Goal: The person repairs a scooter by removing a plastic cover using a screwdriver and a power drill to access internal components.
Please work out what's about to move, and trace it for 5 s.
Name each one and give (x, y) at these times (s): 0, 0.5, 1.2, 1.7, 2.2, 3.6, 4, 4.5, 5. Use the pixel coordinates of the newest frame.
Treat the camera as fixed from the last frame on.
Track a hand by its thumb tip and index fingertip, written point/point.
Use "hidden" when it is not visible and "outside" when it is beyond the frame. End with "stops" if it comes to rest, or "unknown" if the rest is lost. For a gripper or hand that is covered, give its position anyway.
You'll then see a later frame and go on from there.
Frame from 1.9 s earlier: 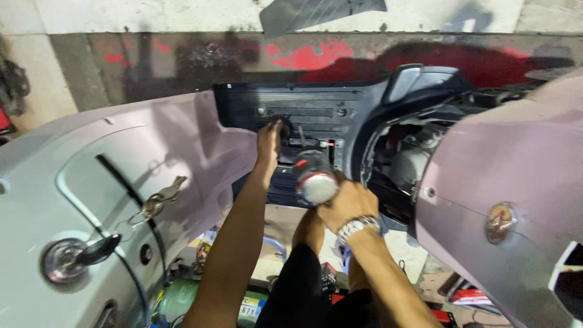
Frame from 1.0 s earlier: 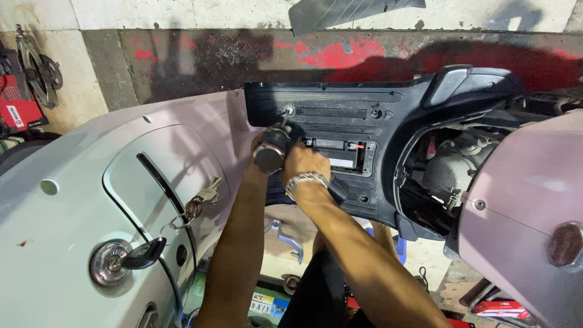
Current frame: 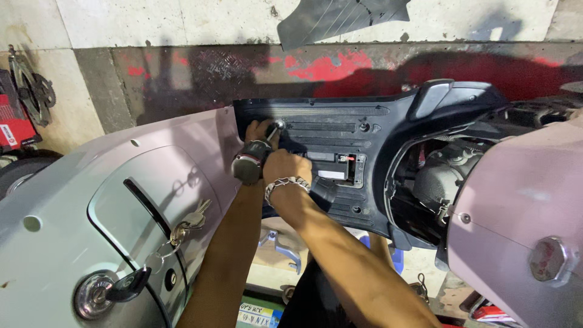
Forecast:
red and black cordless drill: (253, 161) (270, 172) (352, 239) (370, 267) (353, 270) (269, 246) (268, 243) (273, 252) (300, 263)
left hand: (277, 133)/(272, 121) (283, 131)/(279, 123) (281, 202)/(282, 198) (335, 177)/(320, 169) (299, 200)/(309, 204) (277, 209)/(282, 207) (285, 209)/(282, 203) stops
right hand: (275, 167)/(279, 166) (282, 196)/(297, 184) (354, 263)/(365, 246) (367, 290)/(381, 279) (361, 295)/(370, 277) (282, 256)/(293, 248) (277, 256)/(291, 244) (286, 270)/(296, 258) (309, 282)/(318, 266)

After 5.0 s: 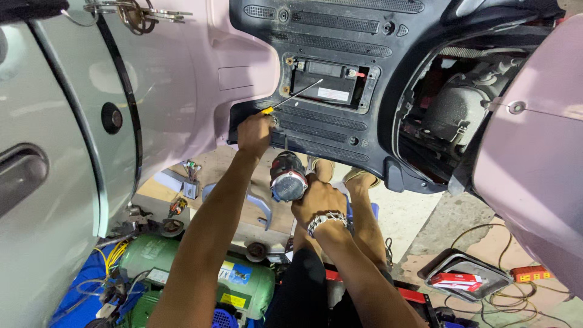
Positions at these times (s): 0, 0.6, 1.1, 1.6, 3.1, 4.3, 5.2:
red and black cordless drill: (288, 178) (299, 185) (422, 259) (442, 252) (447, 238) (462, 238) (455, 243)
left hand: (270, 126)/(270, 125) (274, 129)/(268, 121) (354, 185)/(354, 189) (411, 198)/(409, 199) (425, 194)/(425, 181) (394, 178)/(407, 184) (383, 186)/(383, 190)
right hand: (297, 199)/(308, 183) (304, 209)/(320, 195) (419, 283)/(427, 280) (438, 273)/(447, 272) (441, 262)/(451, 260) (452, 263)/(463, 257) (445, 268)/(466, 271)

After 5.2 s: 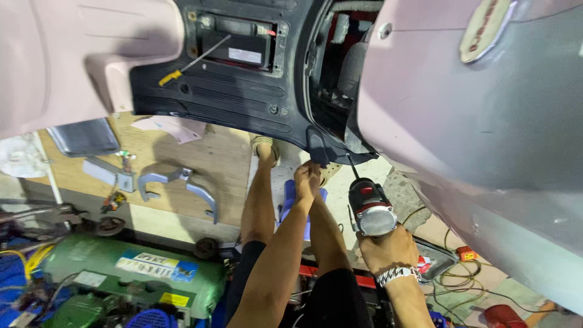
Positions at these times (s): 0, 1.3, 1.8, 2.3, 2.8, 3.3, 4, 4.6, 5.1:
red and black cordless drill: (372, 209) outside outside outside outside outside outside outside outside
left hand: (318, 162)/(319, 166) outside outside outside outside outside outside outside outside
right hand: (360, 234)/(382, 238) outside outside outside outside outside outside outside outside

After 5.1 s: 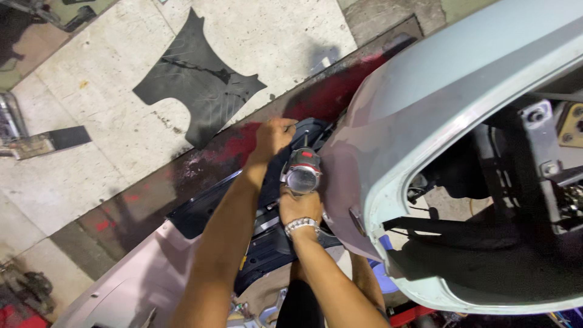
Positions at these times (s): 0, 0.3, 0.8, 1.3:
red and black cordless drill: (302, 172) (305, 178) (292, 193) (309, 290)
left hand: (294, 128)/(293, 124) (267, 161)/(270, 158) (264, 184)/(265, 167) (262, 213)/(269, 222)
right hand: (285, 186)/(291, 192) (287, 197)/(295, 206) (299, 216)/(311, 202) (326, 313)/(331, 273)

